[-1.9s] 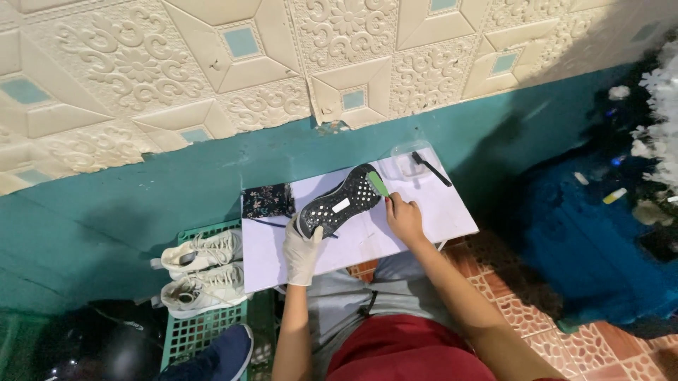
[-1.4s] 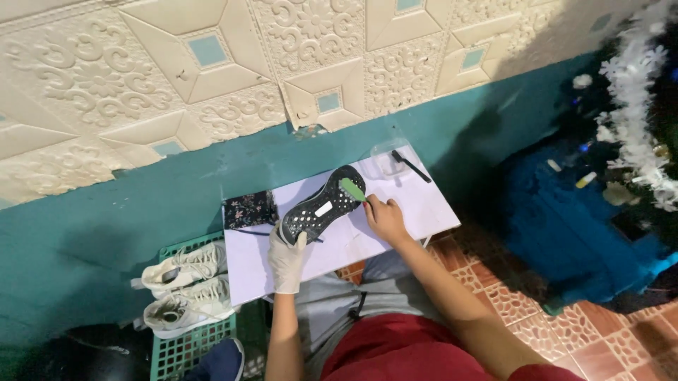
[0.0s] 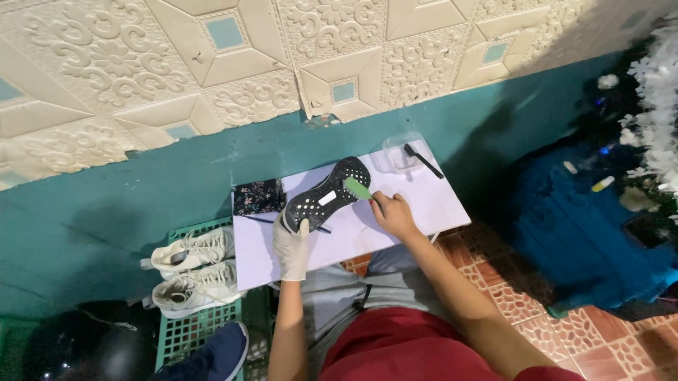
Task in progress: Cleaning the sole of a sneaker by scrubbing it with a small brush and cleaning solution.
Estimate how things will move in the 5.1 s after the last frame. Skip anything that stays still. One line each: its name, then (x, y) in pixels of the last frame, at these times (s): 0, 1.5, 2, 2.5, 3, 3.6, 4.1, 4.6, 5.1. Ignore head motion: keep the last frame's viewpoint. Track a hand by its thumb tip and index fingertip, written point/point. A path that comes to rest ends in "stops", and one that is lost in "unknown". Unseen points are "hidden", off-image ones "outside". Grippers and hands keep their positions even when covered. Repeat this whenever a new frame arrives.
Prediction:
green scrub brush: (360, 190) (370, 185) (342, 215) (335, 213) (331, 210) (315, 222) (318, 205) (313, 217) (325, 205)
right hand: (371, 201)/(372, 201) (378, 200)/(378, 200) (352, 228)/(351, 226) (347, 226)/(348, 222) (343, 222)/(343, 217) (331, 234)/(330, 230) (330, 218)/(334, 214) (328, 227)/(329, 223) (337, 219)/(337, 215)

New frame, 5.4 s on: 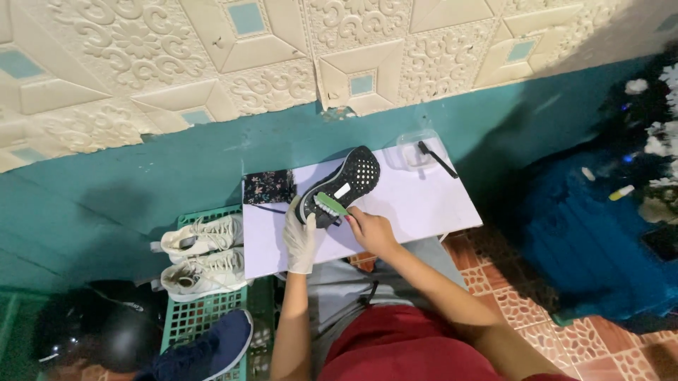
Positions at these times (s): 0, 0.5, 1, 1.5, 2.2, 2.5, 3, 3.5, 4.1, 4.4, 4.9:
dark sneaker with black dotted sole: (340, 187) (341, 187) (342, 191) (341, 189) (342, 190) (342, 193) (342, 197) (342, 196) (340, 190) (340, 190) (337, 171)
green scrub brush: (334, 206) (339, 204) (356, 188) (352, 192) (370, 174) (375, 170) (382, 170) (376, 182) (383, 175) (384, 177) (373, 181)
left hand: (311, 212)/(296, 197) (313, 211)/(297, 198) (320, 219)/(302, 196) (318, 214)/(299, 194) (329, 216)/(301, 194) (320, 213)/(299, 194) (317, 214)/(301, 196) (315, 211)/(300, 194) (309, 209)/(302, 194) (342, 207)/(347, 174) (352, 191)/(341, 159)
right hand: (348, 217)/(347, 215) (355, 216)/(356, 213) (367, 200)/(369, 198) (362, 206)/(366, 202) (377, 190)/(381, 190) (383, 185)/(385, 186) (390, 184)/(392, 186) (386, 195)/(390, 196) (392, 188)/(395, 192) (394, 189)/(395, 193) (385, 194)/(387, 191)

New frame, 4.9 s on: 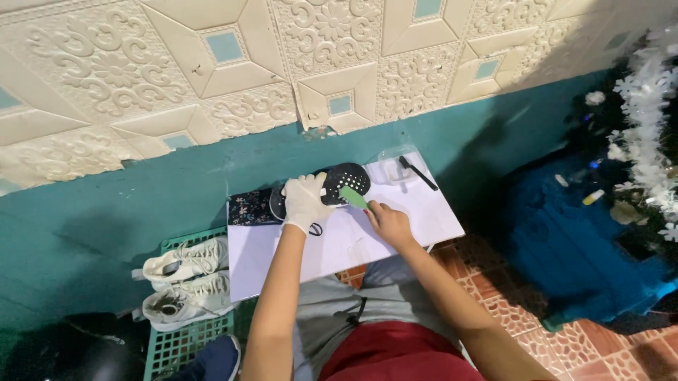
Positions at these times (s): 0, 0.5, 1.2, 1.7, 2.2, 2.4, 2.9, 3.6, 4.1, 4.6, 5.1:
dark sneaker with black dotted sole: (320, 190) (319, 182) (318, 181) (316, 181) (320, 193) (324, 206) (331, 218) stops
green scrub brush: (356, 199) (354, 180) (357, 181) (369, 178) (352, 187) (364, 190) (380, 197) (375, 193) (373, 196) (367, 201) (372, 197)
left hand: (335, 209)/(323, 179) (330, 201)/(321, 173) (329, 202)/(321, 169) (327, 201)/(319, 171) (330, 203)/(324, 176) (329, 210)/(327, 189) (346, 233)/(342, 212) (315, 245)/(285, 217) stops
right hand: (367, 212)/(370, 208) (362, 196)/(365, 198) (366, 198)/(369, 198) (375, 191)/(379, 192) (360, 201)/(364, 201) (373, 205)/(375, 207) (389, 215)/(388, 217) (384, 211)/(383, 211) (382, 214)/(383, 213) stops

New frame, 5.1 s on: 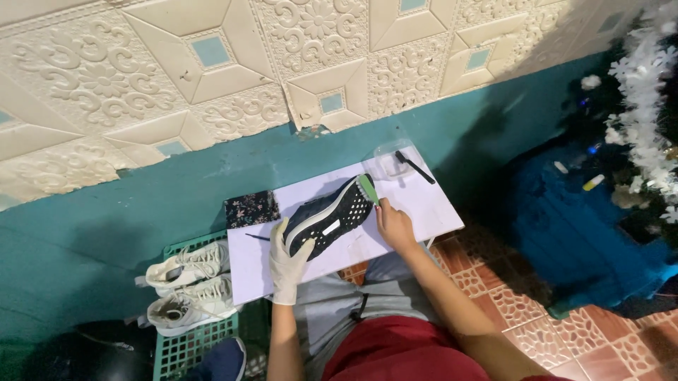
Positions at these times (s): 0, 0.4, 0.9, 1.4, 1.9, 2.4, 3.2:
green scrub brush: (369, 190) (357, 206) (358, 204) (360, 202) (365, 194) (355, 212) (360, 203)
right hand: (378, 209)/(380, 208) (367, 219)/(371, 216) (368, 217)/(369, 211) (371, 217)/(375, 217) (375, 211)/(381, 215) (366, 223)/(371, 222) (369, 218)/(377, 218)

